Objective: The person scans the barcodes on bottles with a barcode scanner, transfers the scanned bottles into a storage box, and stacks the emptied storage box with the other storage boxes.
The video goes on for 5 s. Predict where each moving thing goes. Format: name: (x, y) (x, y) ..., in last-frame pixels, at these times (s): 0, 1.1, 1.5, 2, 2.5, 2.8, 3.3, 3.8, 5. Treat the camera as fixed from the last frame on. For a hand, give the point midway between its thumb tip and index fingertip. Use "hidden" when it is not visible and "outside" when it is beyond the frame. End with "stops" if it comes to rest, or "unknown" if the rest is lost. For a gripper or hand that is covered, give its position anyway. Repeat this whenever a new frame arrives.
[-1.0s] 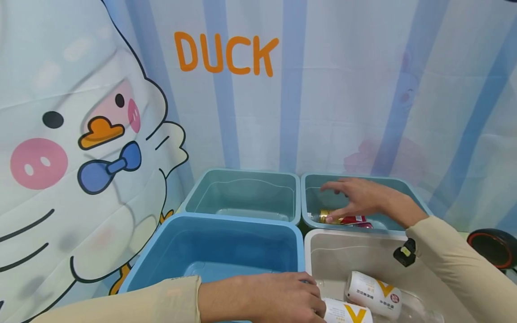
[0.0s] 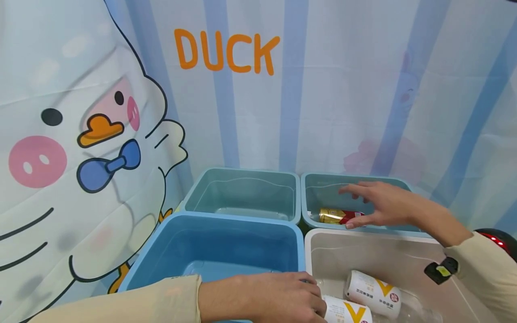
clear bottle with white and yellow V label: (388, 299) (388, 299) (388, 299) (388, 299) (388, 299) (388, 299) (388, 298) (387, 299) (382, 278)
right hand: (335, 206) (350, 245) (352, 259) (358, 273) (368, 281) (374, 288) (378, 291) (375, 287) (375, 265)

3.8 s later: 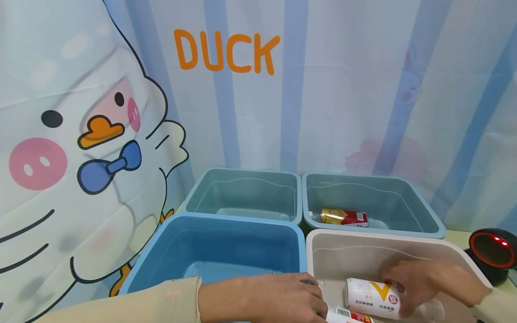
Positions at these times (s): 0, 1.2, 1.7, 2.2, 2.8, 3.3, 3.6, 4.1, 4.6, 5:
clear bottle with white and yellow V label: (390, 301) (384, 279) (384, 274) (382, 256) (388, 245) (397, 229) (413, 227) (422, 225) (431, 216) (434, 214)
right hand: (378, 288) (378, 266) (375, 256) (373, 238) (378, 215) (389, 203) (390, 198) (394, 196) (405, 188) (408, 187)

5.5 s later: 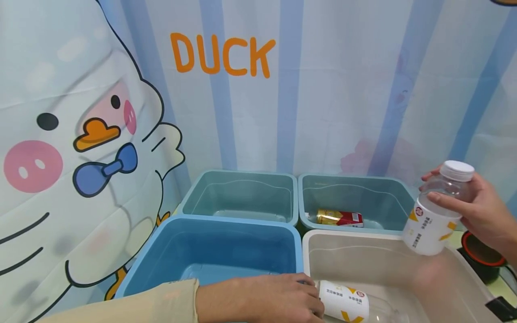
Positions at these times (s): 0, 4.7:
clear bottle with white and yellow V label: (437, 209) (485, 217)
right hand: (412, 183) (453, 185)

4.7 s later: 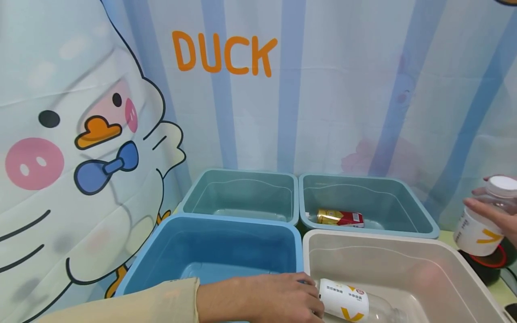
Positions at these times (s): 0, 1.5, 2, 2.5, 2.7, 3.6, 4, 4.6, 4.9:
clear bottle with white and yellow V label: (486, 218) (397, 188) (358, 192) (319, 190) (305, 190) (263, 190) (257, 190) (259, 216) (259, 216)
right hand: (455, 186) (368, 170) (328, 182) (294, 184) (281, 184) (243, 191) (238, 192) (237, 189) (244, 187)

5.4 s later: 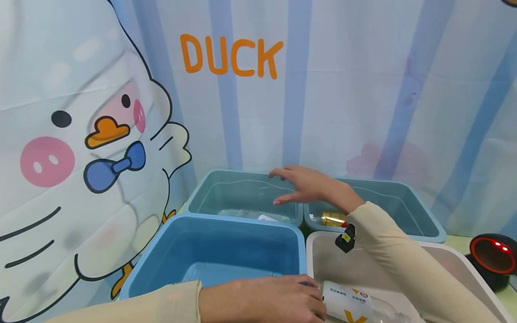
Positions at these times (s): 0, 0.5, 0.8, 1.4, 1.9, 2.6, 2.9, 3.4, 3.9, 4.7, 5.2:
clear bottle with white and yellow V label: (364, 306) (364, 306) (364, 306) (364, 306) (364, 306) (364, 306) (364, 306) (364, 306) (366, 303) (369, 297) (380, 288)
right hand: (270, 190) (290, 200) (304, 207) (330, 236) (345, 261) (354, 286) (358, 294) (363, 302) unknown

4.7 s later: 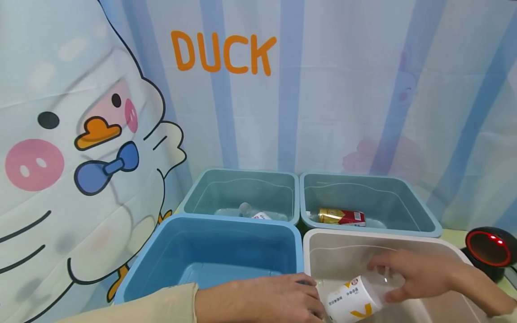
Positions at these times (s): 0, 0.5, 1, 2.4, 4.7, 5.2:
clear bottle with white and yellow V label: (366, 294) (376, 285) (382, 255) (422, 215) hidden hidden
right hand: (366, 275) (364, 257) (373, 228) (409, 180) unknown

